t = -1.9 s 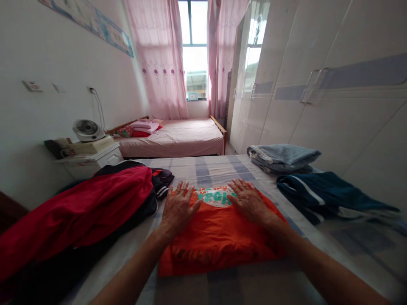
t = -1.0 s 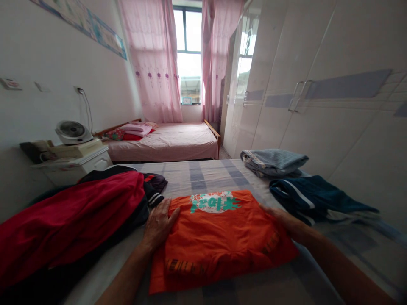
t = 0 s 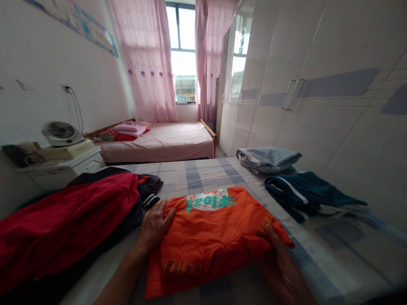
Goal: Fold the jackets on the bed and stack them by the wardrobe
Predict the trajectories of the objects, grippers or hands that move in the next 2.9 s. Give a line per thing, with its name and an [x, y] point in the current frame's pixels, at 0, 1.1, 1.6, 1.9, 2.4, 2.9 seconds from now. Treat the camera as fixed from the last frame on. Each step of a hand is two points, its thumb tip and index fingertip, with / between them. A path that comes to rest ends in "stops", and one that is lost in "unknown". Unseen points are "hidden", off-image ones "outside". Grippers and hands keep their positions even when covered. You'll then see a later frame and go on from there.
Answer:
orange printed shirt: [215, 235] [255, 185] [283, 187] [297, 188] [319, 190] [319, 190]
left hand: [173, 210]/[168, 201] [165, 207]/[165, 202] [161, 210]/[168, 208] unknown
right hand: [264, 224]/[250, 215] [272, 169]/[272, 160] unknown

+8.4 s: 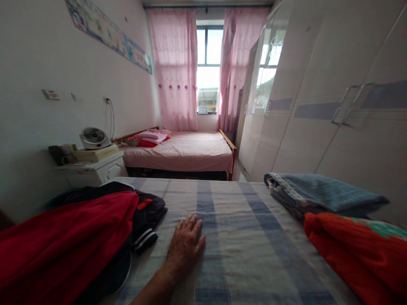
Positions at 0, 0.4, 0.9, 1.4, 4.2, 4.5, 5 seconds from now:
red track jacket with navy sleeves: [70, 239] [70, 239] [70, 239] [70, 239] hidden [180, 277] [184, 281]
left hand: [202, 236]/[202, 221] [202, 236]/[202, 221] [204, 237]/[203, 221] [205, 236]/[205, 221] outside outside/[127, 284] outside

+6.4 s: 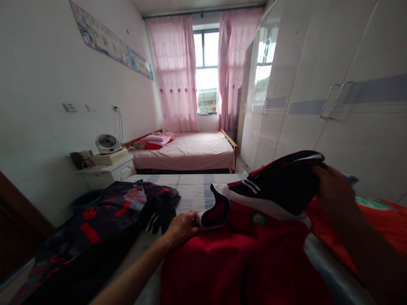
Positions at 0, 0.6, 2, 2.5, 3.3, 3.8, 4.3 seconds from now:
red track jacket with navy sleeves: [242, 258] [240, 251] [225, 245] [225, 245] [220, 240] [219, 236] [221, 246]
left hand: [202, 226]/[200, 220] [194, 217]/[196, 223] outside/[168, 274] outside/[169, 298] [127, 279]/[145, 256] outside/[130, 290] [144, 227]/[140, 216]

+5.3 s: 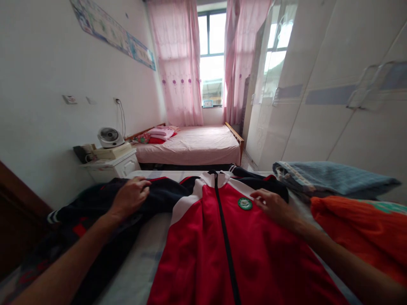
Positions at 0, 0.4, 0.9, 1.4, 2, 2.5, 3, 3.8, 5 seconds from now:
red track jacket with navy sleeves: [226, 241] [224, 227] [231, 210] [223, 210] stops
left hand: [149, 188]/[151, 185] [185, 184]/[181, 180] [168, 138]/[167, 139] [174, 223]/[176, 215] [173, 238]/[171, 250] [170, 299]/[174, 288] [152, 295]/[153, 290] [183, 256]/[192, 241] unknown
right hand: [256, 198]/[250, 198] [239, 184]/[239, 181] [256, 143]/[255, 144] [264, 200]/[258, 196] [314, 273]/[315, 278] [316, 293]/[311, 268] [330, 270]/[316, 250] [228, 227]/[222, 217] unknown

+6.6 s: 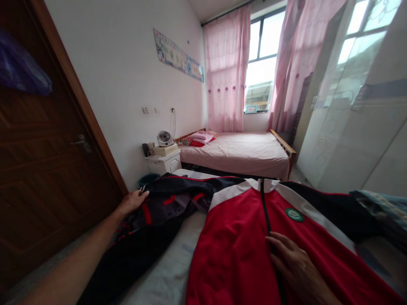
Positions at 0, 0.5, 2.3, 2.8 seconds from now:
red track jacket with navy sleeves: [267, 241] [269, 245] [271, 271] [264, 263]
left hand: [148, 191]/[145, 196] [147, 186]/[144, 187] [225, 211]/[227, 204] [215, 210]/[217, 211]

